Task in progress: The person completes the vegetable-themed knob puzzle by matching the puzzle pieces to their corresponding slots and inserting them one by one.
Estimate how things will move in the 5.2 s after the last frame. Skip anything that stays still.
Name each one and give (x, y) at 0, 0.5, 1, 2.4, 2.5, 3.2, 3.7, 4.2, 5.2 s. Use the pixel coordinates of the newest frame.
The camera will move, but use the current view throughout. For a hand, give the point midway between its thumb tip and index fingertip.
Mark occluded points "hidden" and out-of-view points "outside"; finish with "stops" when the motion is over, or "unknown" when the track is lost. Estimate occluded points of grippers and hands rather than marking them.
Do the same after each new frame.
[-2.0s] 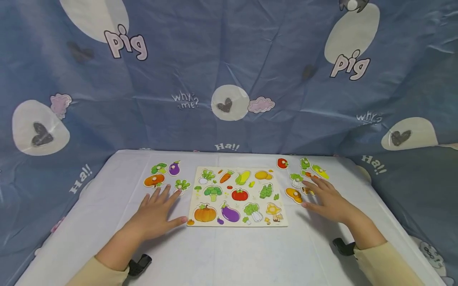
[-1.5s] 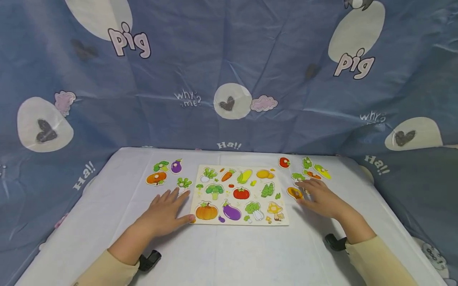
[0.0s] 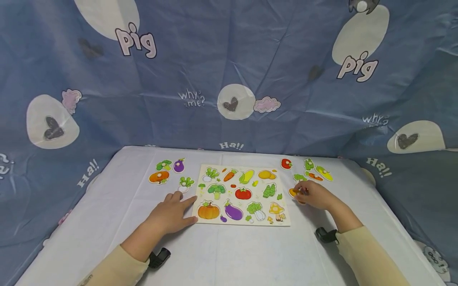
yellow-orange potato puzzle piece: (296, 195) (296, 194) (296, 195) (276, 174) (274, 174) (267, 172) stops
right hand: (289, 195) (291, 196) (292, 195) (271, 174) (269, 173) (262, 171) (260, 174) (260, 174) (280, 171)

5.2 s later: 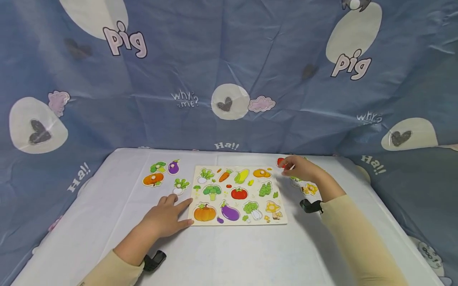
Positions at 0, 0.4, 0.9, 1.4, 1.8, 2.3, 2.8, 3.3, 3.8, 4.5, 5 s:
yellow mushroom puzzle piece: (309, 189) (309, 189) (309, 189) (309, 189) (309, 189) (308, 189) (306, 191) (299, 194) (285, 201) (274, 210) (273, 211)
right hand: (276, 171) (287, 176) (300, 182) (306, 186) (305, 190) (304, 189) (302, 190) (293, 192) (279, 200) (268, 208) (267, 210)

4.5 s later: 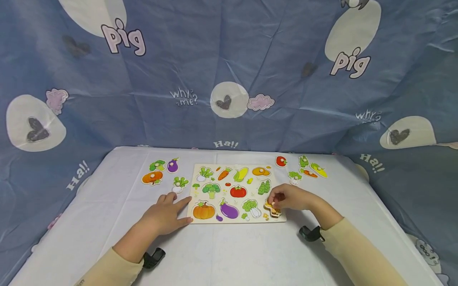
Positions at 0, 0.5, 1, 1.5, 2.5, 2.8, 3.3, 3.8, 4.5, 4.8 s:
right hand: (267, 206) (266, 208) (266, 209) (267, 207) (288, 183) (291, 178) (291, 175) (289, 176) stops

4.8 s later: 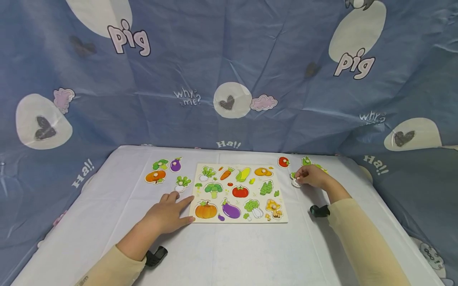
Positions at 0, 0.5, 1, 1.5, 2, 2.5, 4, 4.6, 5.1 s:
green and white cabbage puzzle piece: (296, 180) (293, 182) (287, 189) (277, 196) (261, 202) (255, 207) stops
right hand: (291, 180) (288, 183) (282, 190) (271, 197) (257, 203) (251, 208) (250, 210) (260, 202) (283, 187)

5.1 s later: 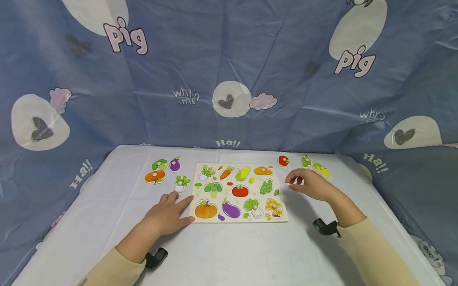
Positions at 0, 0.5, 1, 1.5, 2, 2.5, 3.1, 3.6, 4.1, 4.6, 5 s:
orange carrot puzzle piece: hidden (311, 172) (311, 172) (311, 172) (310, 173) (309, 176) (304, 181) (295, 182) (278, 180) (260, 176) (246, 171)
right hand: (283, 186) (297, 176) (303, 172) (306, 171) (305, 175) (305, 179) (297, 181) (288, 181) (272, 179) (254, 177) (239, 171)

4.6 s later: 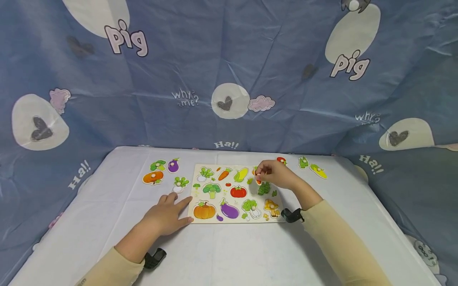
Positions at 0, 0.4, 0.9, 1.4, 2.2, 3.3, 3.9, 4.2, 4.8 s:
orange carrot puzzle piece: (258, 176) (244, 171) (234, 172) (227, 175) stops
right hand: (252, 177) (238, 172) (227, 171) (221, 174) (219, 175) (218, 177) (226, 169) (235, 165) (260, 160)

